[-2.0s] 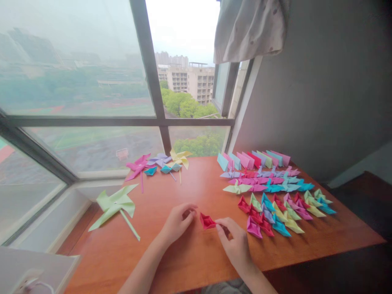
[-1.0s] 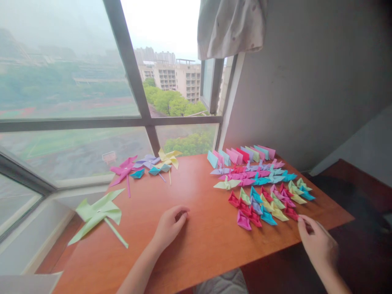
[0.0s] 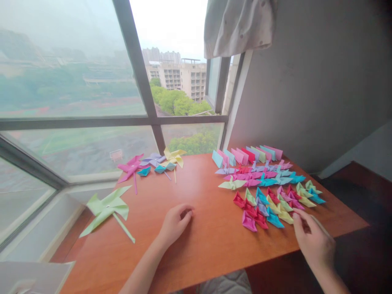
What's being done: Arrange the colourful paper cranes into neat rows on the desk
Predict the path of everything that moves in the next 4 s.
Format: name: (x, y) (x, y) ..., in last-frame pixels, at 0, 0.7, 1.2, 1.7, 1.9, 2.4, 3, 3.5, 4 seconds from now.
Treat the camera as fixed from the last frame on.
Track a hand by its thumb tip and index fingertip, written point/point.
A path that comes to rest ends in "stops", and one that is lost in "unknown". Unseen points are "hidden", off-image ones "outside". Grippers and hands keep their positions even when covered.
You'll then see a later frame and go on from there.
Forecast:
blue paper boat: (144, 171) (144, 171) (165, 188) (193, 210) (203, 219) (202, 221) (282, 202) (313, 215) (311, 214)
left hand: (190, 213)/(194, 212) (144, 180)/(148, 178) unknown
right hand: (294, 217)/(293, 211) (210, 226)/(204, 224) (211, 225)/(204, 225) (214, 220)/(209, 216) (213, 221)/(209, 219) (212, 222)/(208, 221) (293, 213)/(293, 208) (326, 224)/(325, 221) (321, 221)/(320, 218)

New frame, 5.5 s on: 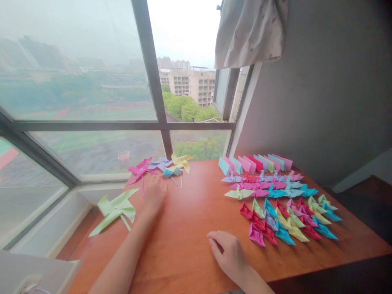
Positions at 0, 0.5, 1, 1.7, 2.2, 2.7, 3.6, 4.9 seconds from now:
blue paper boat: (168, 172) (168, 172) (169, 170) (201, 208) (208, 222) (212, 224) (345, 226) (339, 227)
left hand: (164, 183)/(166, 177) (167, 176)/(170, 172) (169, 176)/(170, 174) (200, 206)/(201, 203) (207, 222)/(210, 216) (204, 217)/(207, 213) (199, 216)/(204, 213) (196, 210)/(200, 208)
right hand: (213, 241)/(207, 241) (213, 241)/(207, 241) (214, 241)/(206, 241) (217, 233)/(214, 225) (218, 233)/(215, 232) (227, 235)/(222, 235) (359, 238)/(356, 235) (265, 220)/(260, 215)

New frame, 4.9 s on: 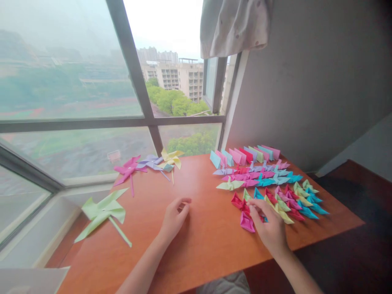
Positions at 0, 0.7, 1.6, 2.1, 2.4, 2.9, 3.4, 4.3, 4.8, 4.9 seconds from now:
pale blue paper boat: (168, 167) (168, 166) (191, 204) (197, 214) (198, 215) (207, 215) (340, 200) (328, 206) stops
left hand: (188, 205)/(192, 203) (173, 169)/(172, 165) (187, 203)/(193, 196) (195, 215)/(200, 208) (195, 215)/(200, 208) (190, 209)/(195, 203) (191, 209)/(195, 204) stops
right hand: (254, 209)/(249, 204) (208, 226)/(201, 224) (208, 222)/(205, 213) (209, 221)/(205, 223) (210, 221)/(206, 224) (224, 219)/(219, 223) (352, 211)/(349, 210) (339, 212)/(335, 209) (324, 200)/(320, 192) (305, 192)/(301, 186)

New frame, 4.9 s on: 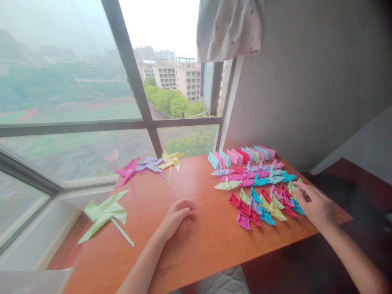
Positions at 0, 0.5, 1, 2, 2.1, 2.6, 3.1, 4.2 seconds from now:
yellow paper pinwheel: (171, 161) (171, 161) (170, 163) (191, 169) (192, 167) (193, 165) (195, 163) (198, 164)
left hand: (192, 211)/(195, 207) (189, 208)/(192, 206) (170, 188)/(170, 191) (193, 199)/(194, 201) (196, 196)/(196, 198) unknown
right hand: (297, 191)/(294, 185) (194, 209)/(191, 209) (193, 212)/(190, 214) (203, 223)/(198, 224) (204, 226)/(199, 228) (204, 227)/(198, 228) (204, 227)/(199, 230) (193, 203)/(197, 187)

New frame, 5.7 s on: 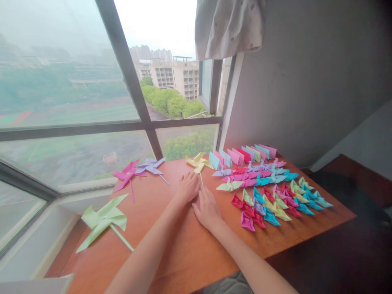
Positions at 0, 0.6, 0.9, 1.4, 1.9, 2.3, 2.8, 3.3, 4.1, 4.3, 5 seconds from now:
light green paper pinwheel: (104, 220) (104, 220) (104, 220) (102, 223) (129, 226) (145, 229) (164, 220) (172, 219) (186, 195) (195, 184) (197, 180)
left hand: (198, 184)/(199, 179) (199, 183)/(201, 177) (194, 186)/(196, 178) (128, 233)/(125, 241) (149, 249)/(149, 258) (164, 256)/(164, 267) (180, 263)/(178, 277) (194, 240)/(194, 247) (195, 231)/(196, 237) (192, 231)/(194, 238) (192, 232)/(194, 239)
right hand: (196, 204)/(198, 190) (197, 203)/(199, 189) (197, 203)/(200, 189) (199, 206)/(195, 196) (175, 253)/(172, 244) (177, 261)/(175, 258) (202, 245)/(199, 247) (209, 250)/(206, 257) (213, 236)/(211, 240) (216, 223)/(215, 226) (213, 212)/(212, 215)

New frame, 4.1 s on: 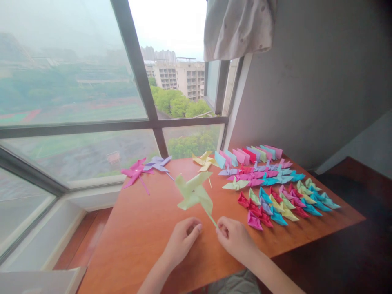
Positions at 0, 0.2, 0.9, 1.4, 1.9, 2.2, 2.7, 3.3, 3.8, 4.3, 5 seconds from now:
light green paper pinwheel: (194, 192) (202, 182) (204, 177) (208, 177) stops
magenta paper pinwheel: (134, 172) (134, 172) (134, 172) (134, 172) (134, 172) (134, 172) (134, 172) (135, 172) (134, 175) (147, 177) (210, 200)
left hand: (203, 226)/(204, 233) (201, 226)/(202, 233) (200, 228)/(201, 234) (199, 227)/(201, 233) (200, 227)/(201, 233) (200, 228)/(201, 233) (189, 214)/(192, 218) (144, 185)/(141, 187) (139, 192)/(137, 194) (150, 206)/(148, 212) (207, 233)/(207, 238)
right hand: (220, 232)/(219, 236) (222, 220)/(222, 223) (219, 209)/(219, 212) (222, 207)/(221, 211) (221, 206)/(222, 210) (221, 206)/(222, 209) (210, 225)/(209, 229) (209, 226)/(208, 232) (209, 226)/(209, 232) (209, 226)/(208, 231) (219, 224)/(218, 224)

